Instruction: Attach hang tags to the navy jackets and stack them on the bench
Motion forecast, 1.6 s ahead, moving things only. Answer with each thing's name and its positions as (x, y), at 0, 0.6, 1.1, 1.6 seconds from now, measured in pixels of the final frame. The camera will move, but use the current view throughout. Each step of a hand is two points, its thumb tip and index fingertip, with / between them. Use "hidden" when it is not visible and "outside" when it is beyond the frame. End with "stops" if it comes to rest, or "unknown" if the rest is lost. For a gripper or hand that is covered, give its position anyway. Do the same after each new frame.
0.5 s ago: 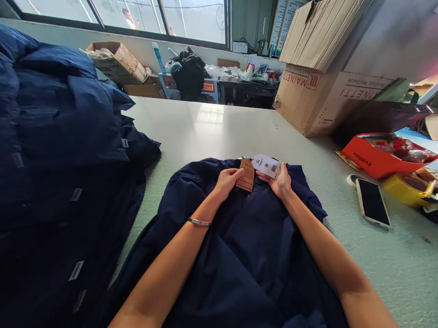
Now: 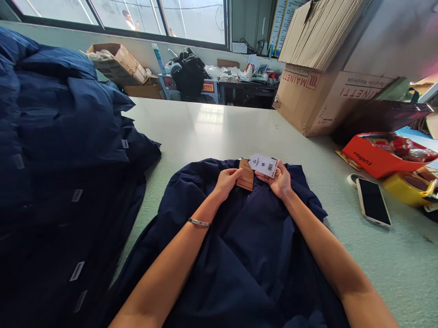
bunch of brown and white hang tags: (255, 170) (250, 175) (271, 167) (278, 145)
left hand: (247, 169)/(245, 173) (246, 167)/(248, 175) (238, 169)/(237, 156) (240, 175)/(242, 178)
right hand: (278, 159)/(265, 161) (255, 173)/(260, 165) (272, 165)/(276, 164) (294, 152)/(288, 155)

